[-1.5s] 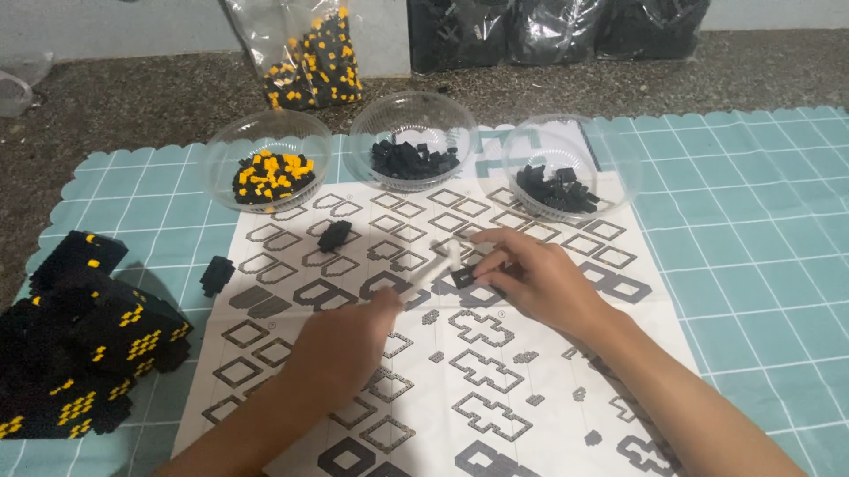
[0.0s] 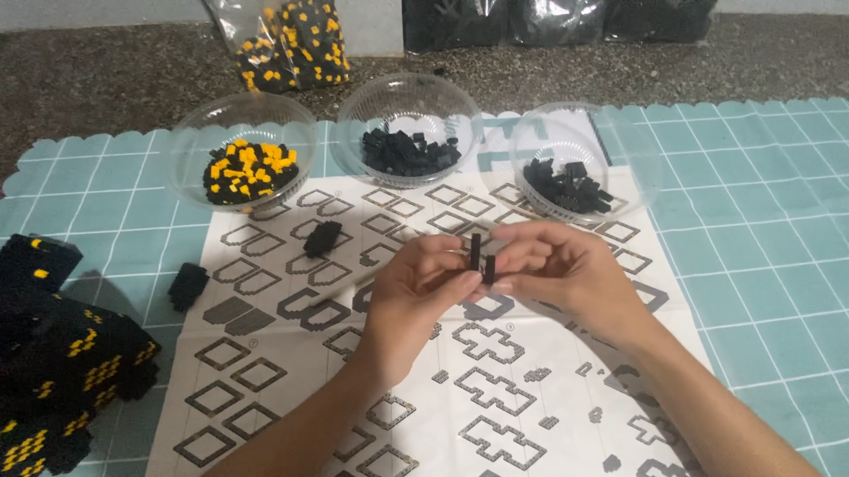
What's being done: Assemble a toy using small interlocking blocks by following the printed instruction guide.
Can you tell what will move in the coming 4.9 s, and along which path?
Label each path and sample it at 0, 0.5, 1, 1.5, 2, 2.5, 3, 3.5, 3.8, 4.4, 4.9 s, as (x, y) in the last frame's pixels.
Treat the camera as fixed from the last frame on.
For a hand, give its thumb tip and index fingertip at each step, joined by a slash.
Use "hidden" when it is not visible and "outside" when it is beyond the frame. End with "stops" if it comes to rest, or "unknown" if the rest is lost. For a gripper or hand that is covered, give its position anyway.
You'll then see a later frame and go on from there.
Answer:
small black block frame assembly: (482, 260) (475, 260) (459, 246) (112, 170) (135, 153) (138, 154) (326, 160) (417, 225) (429, 234) (420, 220) (429, 229)
tiny black block: hidden hidden hidden hidden hidden (253, 136) (438, 219) (546, 194) (556, 185) (546, 191) (486, 235)
left hand: (474, 280)/(467, 250) (478, 279)/(481, 260) (459, 263)/(461, 246) (111, 181)/(132, 172) (139, 152)/(144, 144) (133, 153)/(142, 143) (326, 174)/(326, 152) (422, 233)/(428, 205) (435, 240)/(443, 212) (423, 233)/(426, 205) (437, 243)/(444, 218)
right hand: (500, 295)/(489, 235) (497, 285)/(494, 229) (491, 282)/(483, 240) (324, 176)/(322, 177) (267, 153)/(255, 144) (259, 140)/(248, 130) (446, 222)/(438, 212) (553, 197)/(545, 188) (564, 191)/(559, 178) (554, 198)/(542, 191) (494, 244)/(486, 227)

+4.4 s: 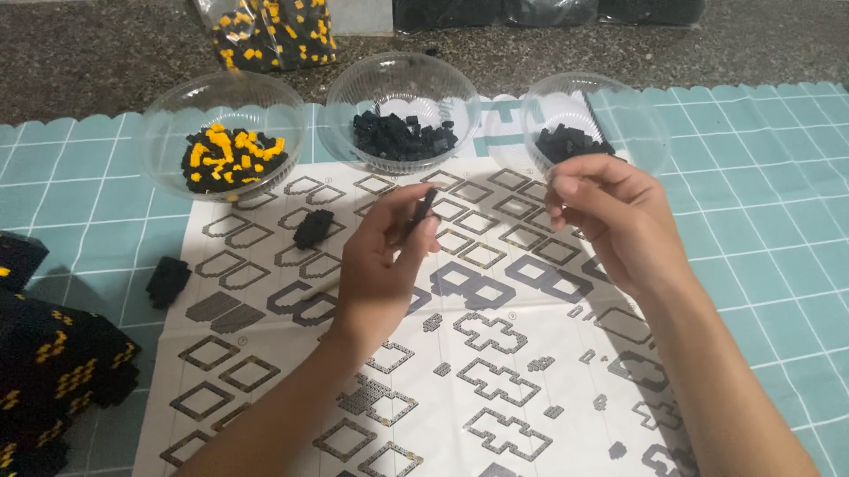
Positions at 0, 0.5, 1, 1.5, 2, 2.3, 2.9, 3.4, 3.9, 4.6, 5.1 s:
small white toy hammer: (388, 254) (388, 254) (388, 254) (388, 254) (388, 254) (388, 254) (388, 254) (388, 254) (388, 254) (396, 243) (433, 229)
small black block frame assembly: (423, 209) (433, 218) (399, 196) (370, 181) (448, 214) (445, 210) (454, 225) (454, 225) (453, 223) (486, 233) (490, 235)
tiny black block: (553, 178) (492, 224) (483, 228) (473, 231) (464, 235) (465, 235) (462, 240) (463, 238) (465, 235) hidden hidden
left hand: (427, 223)/(428, 193) (443, 233)/(448, 207) (401, 207)/(394, 191) (372, 185)/(359, 168) (446, 229)/(448, 201) (440, 228)/(446, 203) (447, 240)/(453, 213) (451, 241)/(454, 213) (448, 243)/(446, 212) (393, 243)/(389, 222) (425, 250)/(439, 219)
right hand: (562, 185)/(549, 177) (500, 234)/(492, 216) (453, 270)/(446, 249) (428, 300)/(399, 295) (474, 247)/(467, 234) (476, 247)/(467, 226) (468, 247)/(465, 230) (472, 244)/(465, 228) (470, 233)/(459, 218) (504, 243)/(509, 228) (513, 243)/(486, 222)

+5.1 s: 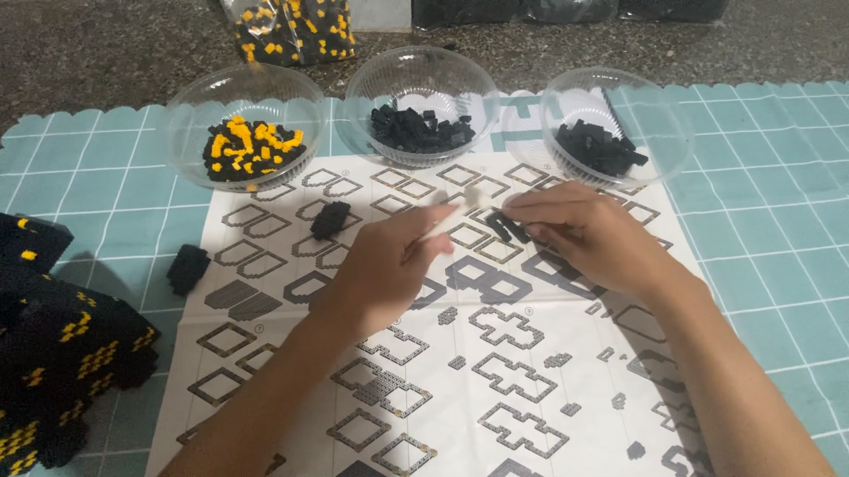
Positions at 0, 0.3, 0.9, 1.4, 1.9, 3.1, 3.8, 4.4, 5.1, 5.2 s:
small white toy hammer: (448, 220) (459, 221) (492, 215) (482, 239) (488, 218) (454, 189) (464, 191) (493, 222) (490, 238) (494, 222)
left hand: (441, 239)/(455, 208) (431, 245)/(445, 246) (457, 236)/(464, 223) (446, 257)/(454, 244) (454, 227)/(466, 220) (424, 209)/(428, 196) (434, 210)/(438, 195) (461, 241)/(469, 222) (455, 252)/(462, 253) (455, 240)/(469, 224)
right hand: (530, 235)/(503, 213) (527, 236)/(501, 213) (534, 237)/(505, 223) (530, 239)/(504, 229) (529, 238)/(505, 227) (506, 239)/(491, 198) (523, 227)/(519, 215) (524, 251)/(523, 213) (521, 255)/(515, 207) (522, 255)/(520, 228)

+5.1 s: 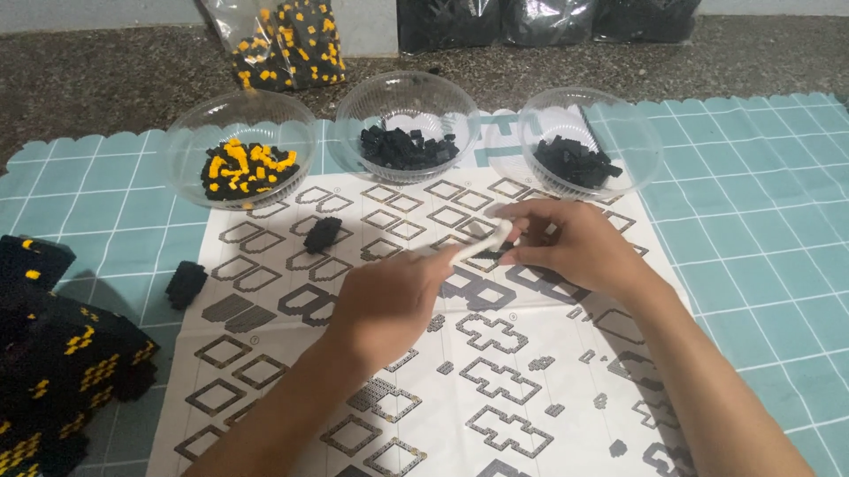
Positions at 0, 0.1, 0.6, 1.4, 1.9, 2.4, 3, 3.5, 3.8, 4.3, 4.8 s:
small white toy hammer: (475, 248) (478, 233) (472, 250) (449, 231) (470, 242) stops
small black block frame assembly: (494, 250) (491, 249) (491, 251) (491, 238) (478, 222) (484, 218) (509, 224) (502, 229) (498, 244) (493, 256) (496, 255)
small black block: hidden hidden hidden hidden hidden hidden (468, 225) (436, 220) (442, 227) (465, 244) (468, 250)
left hand: (440, 261)/(449, 263) (440, 250)/(454, 235) (437, 265)/(452, 253) (428, 244)/(428, 234) (438, 180)/(445, 164) (434, 133)/(452, 129) (457, 243)/(465, 226) (434, 226)/(445, 211) (443, 233)/(448, 219) (466, 247)/(470, 236) (472, 257)/(473, 246)
right hand: (505, 264)/(498, 219) (505, 263)/(503, 239) (499, 267)/(497, 223) (500, 261)/(487, 243) (483, 245)/(482, 238) (484, 230)/(490, 234) (525, 234)/(507, 220) (516, 234)/(498, 227) (513, 255)/(495, 241) (505, 267)/(492, 250) (507, 265)/(489, 250)

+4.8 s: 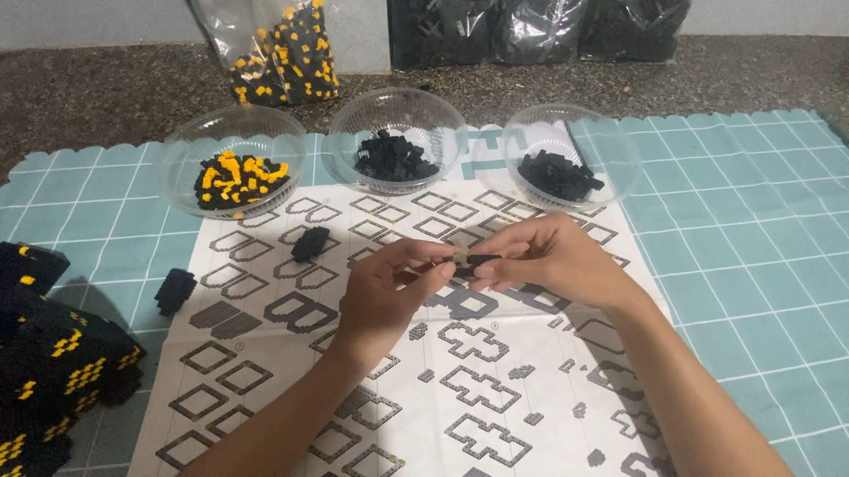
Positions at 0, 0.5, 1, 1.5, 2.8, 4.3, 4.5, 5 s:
small black block frame assembly: (474, 265) (466, 270) (462, 270) (455, 268) (451, 267) stops
left hand: (450, 267)/(453, 256) (447, 261)/(452, 251) (444, 269)/(447, 253) (439, 265)/(443, 257) (441, 259)/(442, 250) (437, 259)/(434, 245) (437, 260)/(433, 248) (438, 265)/(428, 256)
right hand: (484, 274)/(468, 260) (474, 281)/(457, 261) (471, 282)/(455, 247) (469, 275)/(458, 260) (462, 269)/(456, 258) stops

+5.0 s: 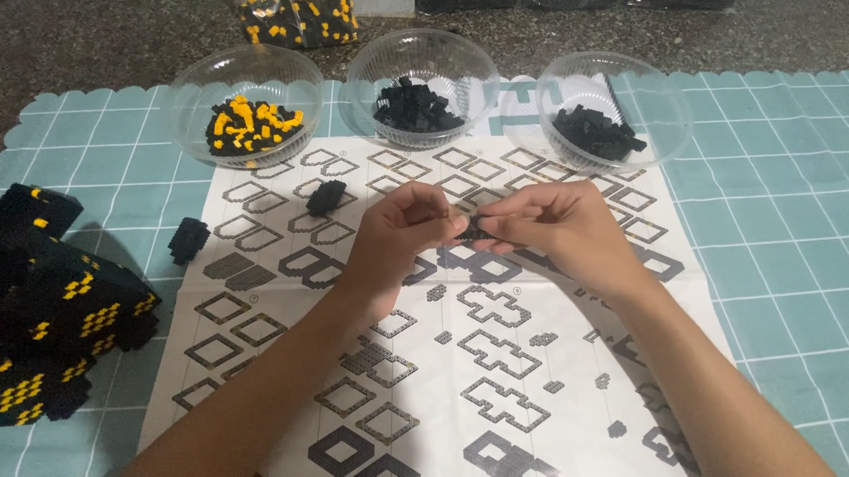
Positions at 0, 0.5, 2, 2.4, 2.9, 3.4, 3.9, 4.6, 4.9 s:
small white toy hammer: (460, 195) (460, 195) (460, 195) (460, 195) (460, 195) (460, 195) (460, 195) (446, 222) (419, 167)
small black block frame assembly: (472, 228) (473, 226) (481, 216) (482, 213) (480, 209) (477, 213) (513, 187) (508, 196) (498, 219)
left hand: (461, 222)/(451, 213) (461, 219)/(448, 210) (459, 212)/(446, 195) (459, 209)/(446, 194) (454, 203)/(456, 193) (442, 203)/(452, 192) (437, 217)/(440, 186) (419, 227)/(424, 200) (391, 185)/(404, 198)
right hand: (486, 229)/(477, 216) (487, 227)/(478, 213) (476, 243)/(471, 191) (477, 245)/(475, 196) (473, 244)/(482, 176) (467, 242)/(477, 178) (513, 204)/(514, 178) (507, 206)/(508, 189) (498, 236)/(498, 197)

